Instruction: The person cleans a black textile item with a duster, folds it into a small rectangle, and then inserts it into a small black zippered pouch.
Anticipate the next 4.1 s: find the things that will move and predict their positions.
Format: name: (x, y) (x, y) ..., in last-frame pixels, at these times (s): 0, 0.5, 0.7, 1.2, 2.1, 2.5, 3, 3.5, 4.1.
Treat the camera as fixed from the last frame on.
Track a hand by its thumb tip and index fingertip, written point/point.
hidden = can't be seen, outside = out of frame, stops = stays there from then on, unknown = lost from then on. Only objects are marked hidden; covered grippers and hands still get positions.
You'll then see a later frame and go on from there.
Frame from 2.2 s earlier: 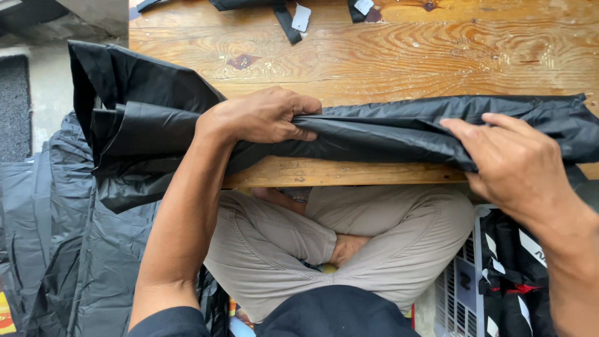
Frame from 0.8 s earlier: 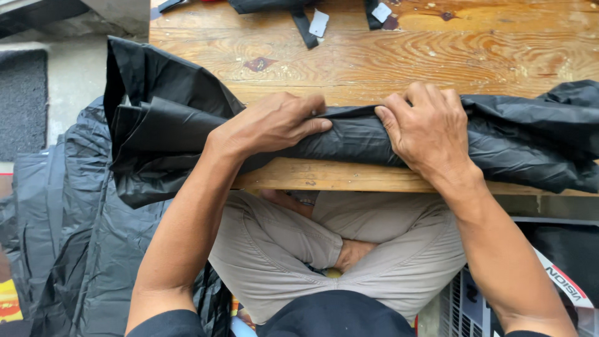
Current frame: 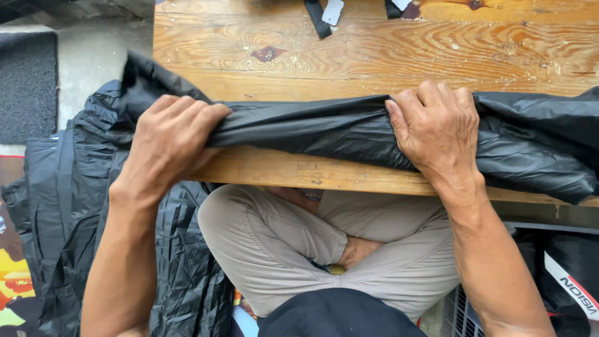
black nylon rain garment: (346, 129) (358, 132) (360, 133) (383, 137) (399, 137) (403, 136) (323, 125) (330, 117) (291, 107)
left hand: (217, 130)/(224, 117) (312, 110)/(355, 86) (399, 142)/(403, 96) (389, 116)/(390, 111) (387, 120)/(388, 119) (393, 123)/(386, 123) (338, 85)/(370, 73) (218, 90)/(234, 32) (335, 131)/(336, 104)
right hand: (389, 105)/(409, 115) (389, 109)/(409, 119) (394, 115)/(407, 114) (422, 91)/(438, 110) (515, 139)/(535, 133) (513, 148)/(567, 164) (365, 146)/(369, 150) (381, 136)/(375, 140) (328, 142)/(353, 84)

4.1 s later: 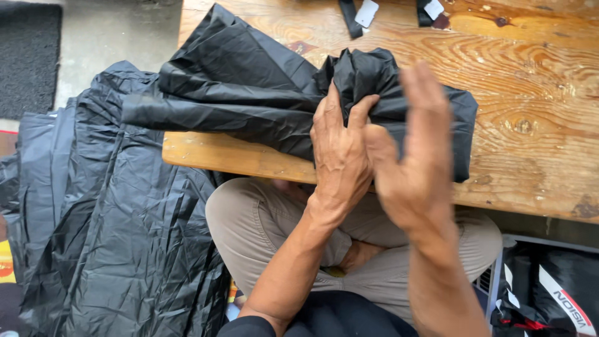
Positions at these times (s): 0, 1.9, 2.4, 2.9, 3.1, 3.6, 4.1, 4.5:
black nylon rain garment: (323, 103) (329, 124) (448, 153) (465, 148) (467, 134) (433, 130) (438, 127) (468, 138)
left hand: (365, 130)/(369, 103) (314, 155)/(253, 83) (438, 171)/(444, 69) (456, 164)/(451, 109) (455, 147)/(449, 105) (433, 82)/(399, 105) (452, 93)/(395, 48) (481, 130)/(438, 102)
right hand: (374, 138)/(398, 84) (367, 138)/(357, 110) (402, 167)/(422, 188) (551, 230)/(550, 168) (520, 166)/(521, 150) (482, 110)/(521, 117) (492, 117)/(508, 116) (563, 110)/(536, 107)

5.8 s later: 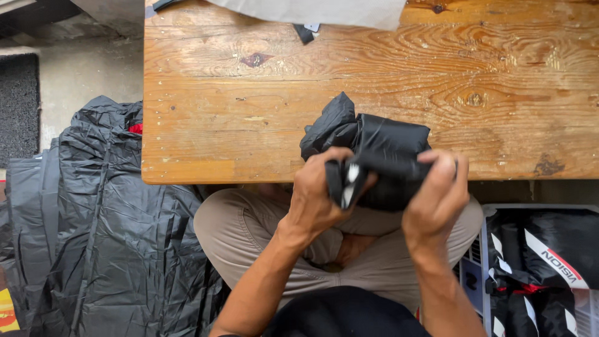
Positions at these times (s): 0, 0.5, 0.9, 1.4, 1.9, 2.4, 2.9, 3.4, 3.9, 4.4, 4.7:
black nylon rain garment: (374, 159) (361, 134) (359, 127) (364, 136) (365, 140) (351, 140) (356, 132) (367, 128) (393, 121) (387, 121) (400, 115)
black pouch with red zipper: hidden hidden hidden hidden outside outside outside (271, 48) (279, 50) (330, 36) (341, 56)
left hand: (370, 177)/(356, 165) (364, 137)/(344, 131) (361, 125)/(330, 81) (368, 94)/(355, 103) (359, 107)/(350, 117) (379, 62)/outside (321, 11)/(302, 22) (306, 72)/(275, 58) (316, 91)/(314, 89) (353, 104)/(351, 98) (380, 133)/(376, 127)
right hand: (444, 169)/(422, 171) (374, 113)/(389, 85) (382, 104)/(385, 122) (377, 105)/(384, 110) (377, 112)/(378, 121) (371, 108)/(379, 121) (380, 105)/(386, 113) (384, 107)/(403, 107) (404, 110)/(436, 113) (371, 102)/(410, 102) (388, 91)/(408, 69)

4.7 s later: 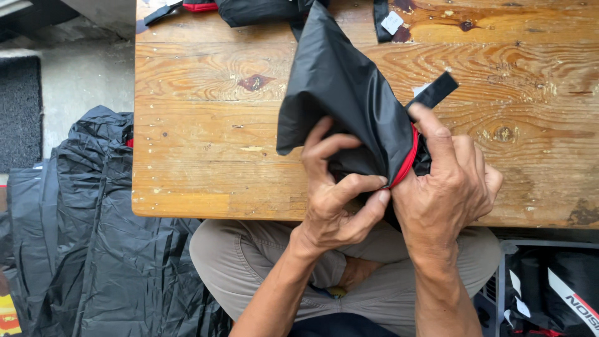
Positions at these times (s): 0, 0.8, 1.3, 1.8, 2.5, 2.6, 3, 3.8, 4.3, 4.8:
black nylon rain garment: (412, 168) (409, 190) (421, 198) (468, 184) (463, 209) (465, 207) (474, 203) (441, 218) (442, 216) (446, 220)
black pouch with red zipper: (344, 103) (375, 90) (378, 110) (409, 117) (405, 124) (403, 126) (429, 133) (421, 139) (439, 148) (442, 148)
left hand: (387, 196)/(383, 188) (352, 177)/(330, 167) (376, 224)/(352, 201) (447, 202)/(381, 144) (441, 207)/(412, 154) (439, 208)/(412, 157) (439, 225)/(425, 173) (404, 228)/(409, 190) (401, 209)/(391, 186) (390, 210)/(403, 207)
right hand: (399, 139)/(424, 116) (447, 142)/(456, 136) (458, 145)/(464, 137) (474, 160)/(504, 166) (450, 219)/(501, 187) (446, 215)/(506, 183) (447, 194)/(503, 194) (414, 216)/(487, 203) (420, 209)/(491, 190) (415, 214)/(490, 180)

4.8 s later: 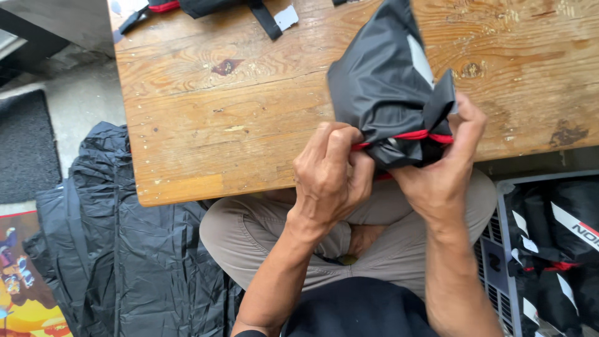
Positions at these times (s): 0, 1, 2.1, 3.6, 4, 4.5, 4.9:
black pouch with red zipper: (388, 84) (326, 92) (325, 74) (352, 85) (354, 87) (363, 87) (357, 85)
left hand: (353, 153)/(362, 146) (358, 154)/(358, 177) (380, 98)/(394, 71) (370, 152)/(382, 120) (392, 145)/(396, 130) (400, 151)/(388, 150) (390, 159)/(375, 161)
right hand: (382, 156)/(445, 109) (374, 140)/(380, 128) (350, 165)/(361, 131) (393, 155)/(373, 137) (395, 157)/(387, 139) (404, 159)/(407, 144) (379, 172)/(384, 137)

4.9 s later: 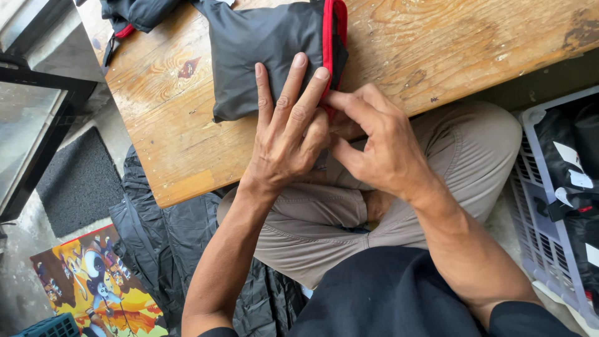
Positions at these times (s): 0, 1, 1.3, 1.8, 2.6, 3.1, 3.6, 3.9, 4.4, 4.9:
black nylon rain garment: hidden hidden hidden (326, 73) (289, 56) (263, 71) (269, 81) (271, 75) (285, 71) (271, 122)
black pouch with red zipper: (273, 56) (286, 48) (285, 52) (269, 77) (267, 95) (232, 90) (236, 97) (238, 94) (252, 103) (249, 115)
left hand: (325, 126)/(321, 130) (337, 117)/(342, 102) (340, 108)/(342, 102) (309, 130)/(320, 141) (285, 147)/(265, 131) (261, 139)/(253, 139) (267, 150)/(276, 140) (277, 144)/(271, 139) (286, 159)/(274, 159) (229, 174)/(218, 164)
right hand: (331, 139)/(324, 102) (346, 116)/(341, 93) (353, 108)/(349, 100) (343, 120)/(349, 110) (315, 109)/(316, 121) (269, 144)/(250, 138) (270, 149)/(271, 140) (277, 138)/(294, 131) (316, 104)/(325, 111) (293, 167)/(274, 88)

